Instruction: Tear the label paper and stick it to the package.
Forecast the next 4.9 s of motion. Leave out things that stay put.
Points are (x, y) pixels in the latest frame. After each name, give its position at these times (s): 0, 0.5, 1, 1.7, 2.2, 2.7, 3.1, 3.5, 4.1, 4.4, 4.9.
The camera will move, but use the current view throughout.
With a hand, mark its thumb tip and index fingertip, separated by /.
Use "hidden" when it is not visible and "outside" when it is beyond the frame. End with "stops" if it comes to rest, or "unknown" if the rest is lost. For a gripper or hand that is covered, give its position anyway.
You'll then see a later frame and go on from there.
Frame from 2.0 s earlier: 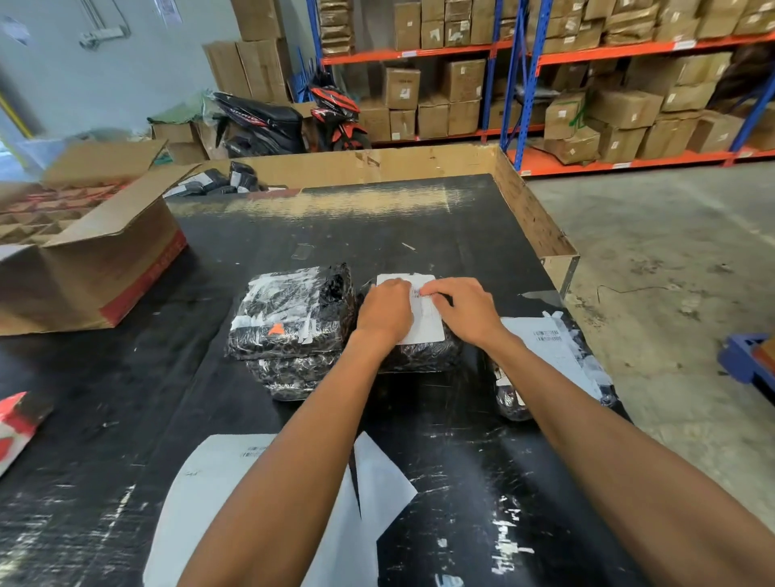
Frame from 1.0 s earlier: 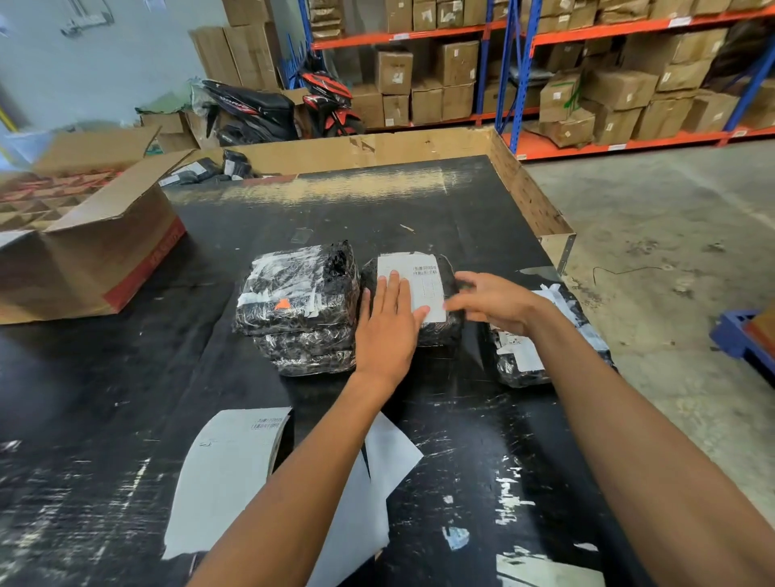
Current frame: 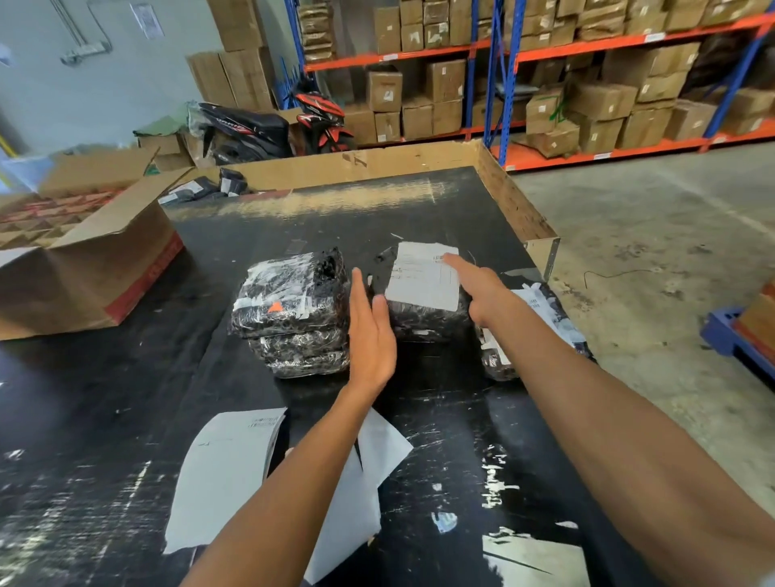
black plastic-wrapped package: (424, 290) (533, 305) (521, 306) (529, 302) stops
white shipping label: (224, 477) (224, 477) (224, 477) (224, 477) (244, 458) (276, 424) (308, 381) (379, 379) (380, 402) (364, 387) (351, 402)
left hand: (381, 295)/(360, 271) (440, 336)/(439, 306) (458, 354)/(455, 325) (294, 389)/(318, 379) (234, 420)/(246, 397) (238, 421)/(247, 399) (301, 388)/(314, 380) (354, 363)/(344, 349) (382, 369)/(382, 353) (369, 348)/(370, 348) (358, 331)/(362, 342)
right hand: (438, 257)/(447, 274) (545, 272)/(546, 290) (543, 268)/(556, 294) (343, 378)/(337, 380) (268, 435)/(284, 436) (312, 402)/(313, 395) (352, 365)/(353, 362) (407, 369)/(408, 344) (417, 351)/(419, 342) (418, 344)/(418, 341) (393, 400)/(395, 393)

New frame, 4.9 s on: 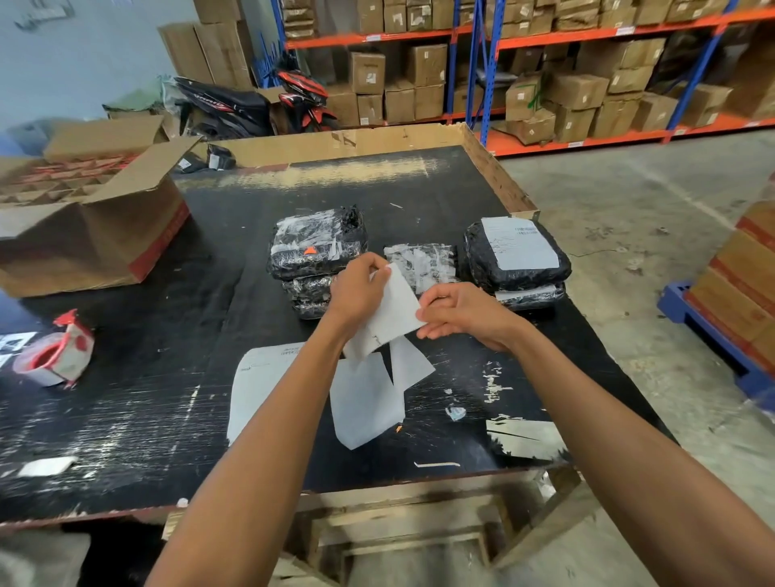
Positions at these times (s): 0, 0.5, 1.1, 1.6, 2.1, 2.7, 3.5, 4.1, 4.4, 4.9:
white shipping label: (387, 312) (394, 315) (395, 317) (401, 306) (438, 302) (416, 278) (365, 243) (365, 259) (326, 221) (400, 241)
translucent label backing sheet: hidden hidden hidden hidden hidden hidden hidden (443, 269) (452, 311) (387, 361)
left hand: (385, 265)/(389, 274) (406, 270)/(405, 285) (409, 276)/(413, 288) (414, 267)/(406, 262) (408, 265)/(407, 256) (396, 258)/(391, 249) (317, 225)/(310, 218) (323, 241)/(314, 232) (291, 215)/(285, 210) (396, 255)/(397, 249)
right hand: (417, 316)/(417, 312) (425, 285)/(419, 289) (427, 285)/(422, 289) (428, 278)/(423, 278) (425, 271)/(418, 273) (417, 269)/(417, 259) (467, 301)/(454, 290) (438, 288)/(440, 285) (455, 333)/(454, 331) (449, 248)/(426, 273)

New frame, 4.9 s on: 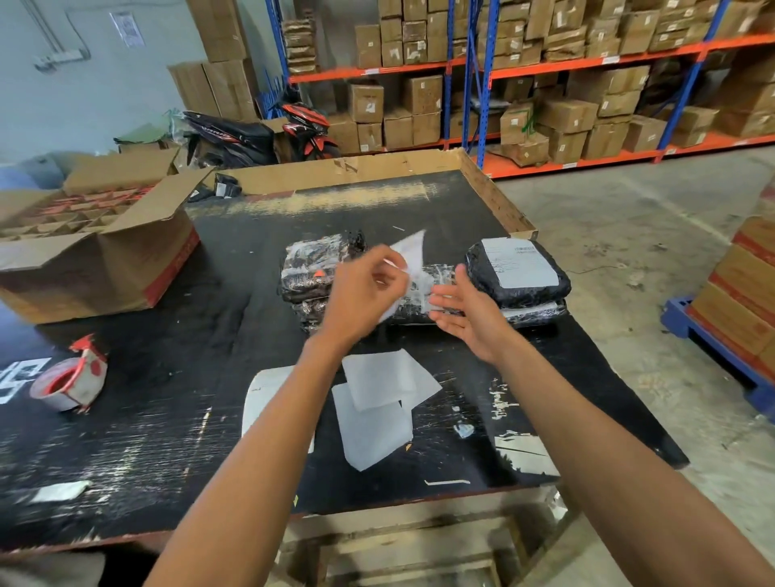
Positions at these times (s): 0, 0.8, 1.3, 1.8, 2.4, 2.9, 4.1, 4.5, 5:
black plastic-wrapped package: (424, 294) (424, 294) (424, 294) (424, 294) (424, 294) (424, 294) (424, 294) (413, 279) (457, 237)
white shipping label: (407, 264) (454, 296) (437, 270) (422, 278) (423, 280) (424, 284) (424, 293) (409, 283) (452, 239)
left hand: (402, 277)/(403, 270) (439, 289)/(439, 287) (421, 264)/(424, 263) (410, 269)/(411, 271) (404, 289)/(410, 273) (415, 289)/(377, 254) (416, 288)/(390, 276) (392, 288)/(378, 281) (422, 299)/(418, 304)
right hand: (452, 269)/(431, 293) (479, 283)/(473, 270) (464, 269)/(466, 265) (445, 290)/(443, 276) (449, 292)/(444, 270) (446, 288)/(456, 265) (433, 283)/(460, 281) (413, 260)/(433, 251) (464, 215)/(482, 213)

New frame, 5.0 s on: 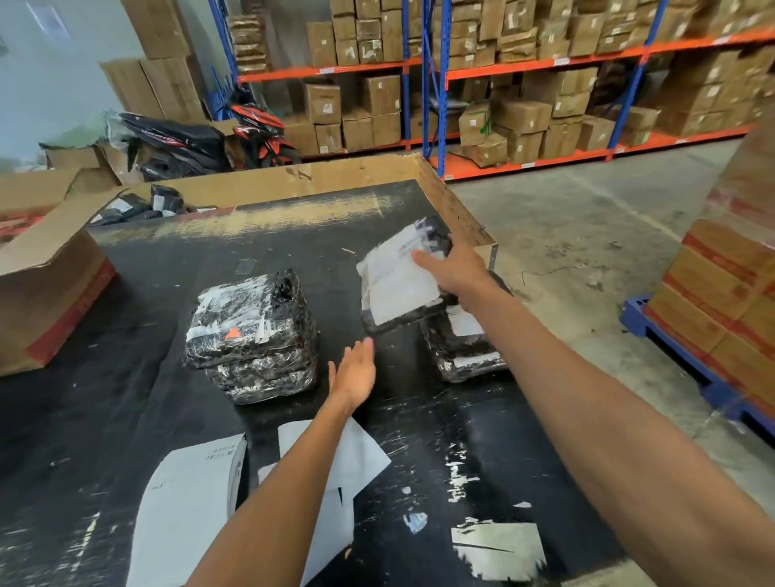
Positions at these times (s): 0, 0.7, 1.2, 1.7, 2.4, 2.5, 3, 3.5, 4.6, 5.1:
black plastic-wrapped package: (403, 277) (471, 281) stops
white shipping label: (400, 276) (466, 274) (471, 279) stops
white shipping label: (186, 508) (186, 508) (186, 508) (186, 508) (227, 482) (226, 480) (256, 425) (296, 415) (295, 431) (294, 423)
left hand: (370, 345)/(368, 346) (394, 370)/(380, 345) (383, 371)/(378, 367) (185, 469)/(204, 445) (164, 488)/(171, 456) (163, 488)/(170, 458) (182, 430)/(210, 425) (288, 395)/(288, 386) (298, 407)/(298, 397) (300, 403)/(293, 388)
right hand: (410, 251)/(433, 245) (488, 258)/(492, 272) (483, 278)/(480, 264) (301, 448)/(291, 433) (241, 458)/(257, 469) (247, 451)/(255, 468) (276, 422)/(269, 413) (318, 396)/(314, 383) (343, 387)/(334, 397) (328, 389)/(321, 402)

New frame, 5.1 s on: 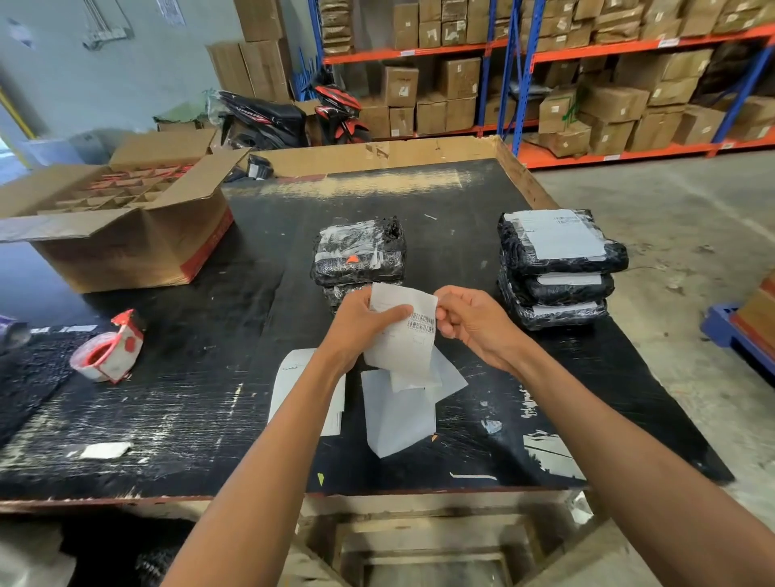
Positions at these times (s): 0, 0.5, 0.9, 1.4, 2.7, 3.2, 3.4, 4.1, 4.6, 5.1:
white shipping label: (401, 328) (444, 347) (448, 337) (418, 283) (365, 269) (409, 283) (426, 266) (350, 221) (340, 222) (341, 223)
translucent label backing sheet: hidden hidden hidden (426, 334) (395, 379) stops
left hand: (410, 310)/(403, 301) (425, 282)/(421, 291) (413, 290)/(418, 296) (403, 289)/(408, 292) (331, 262)/(332, 261) (381, 265)/(383, 264) (380, 254)/(393, 257) (328, 230)/(330, 228) (326, 232)/(327, 233) (340, 248)/(329, 228)
right hand: (433, 303)/(429, 309) (425, 286)/(420, 298) (430, 294)/(423, 303) (429, 279)/(421, 286) (428, 343)/(422, 338) (427, 286)/(421, 278) (443, 266)/(433, 262) (369, 227)/(371, 218) (357, 244)/(367, 221) (359, 247)/(380, 206)

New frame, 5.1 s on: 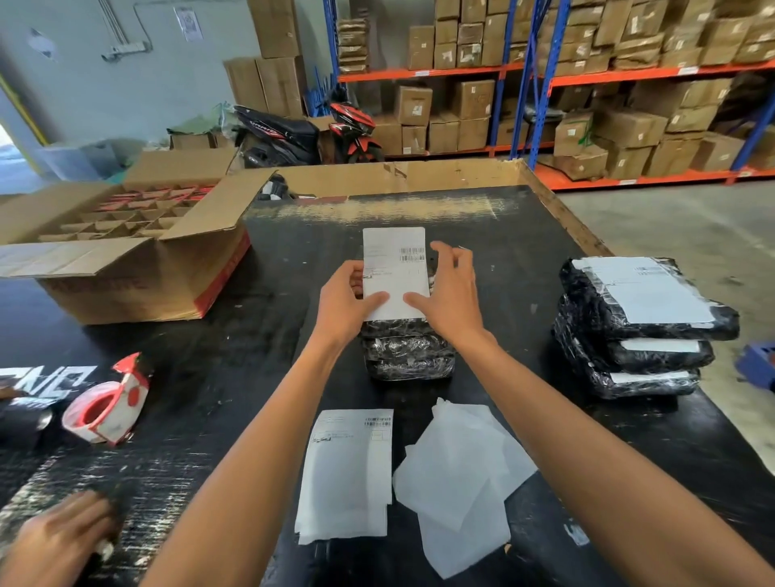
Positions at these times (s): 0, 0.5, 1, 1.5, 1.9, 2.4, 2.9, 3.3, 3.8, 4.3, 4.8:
black plastic-wrapped package with orange mark: (397, 309) (397, 309) (397, 309) (407, 298) (427, 277) (550, 396) (702, 457) (677, 449) (695, 450) stops
white shipping label: (395, 274) (396, 288) (399, 293) (406, 292) (433, 273) (549, 388) (688, 447) (672, 442) (691, 446) stops
white shipping label: (346, 472) (346, 472) (346, 472) (346, 472) (346, 472) (346, 472) (346, 472) (346, 472) (346, 472) (357, 471) (395, 434)
left hand: (385, 295)/(371, 271) (376, 292)/(391, 287) (379, 265)/(386, 268) (367, 267)/(359, 255) (384, 265)/(402, 264) (435, 310)/(427, 291) (457, 340)/(435, 309) (453, 346)/(439, 311) (378, 403)/(394, 390) (343, 435)/(344, 407) (335, 437)/(333, 407)
right hand: (408, 296)/(433, 248) (412, 287)/(399, 289) (413, 262)/(416, 261) (430, 262)/(451, 282) (454, 254)/(460, 284) (575, 351)/(565, 374) (721, 406)/(733, 421) (707, 404)/(719, 406) (476, 408)/(466, 398) (378, 431)/(394, 428) (413, 409)/(416, 407)

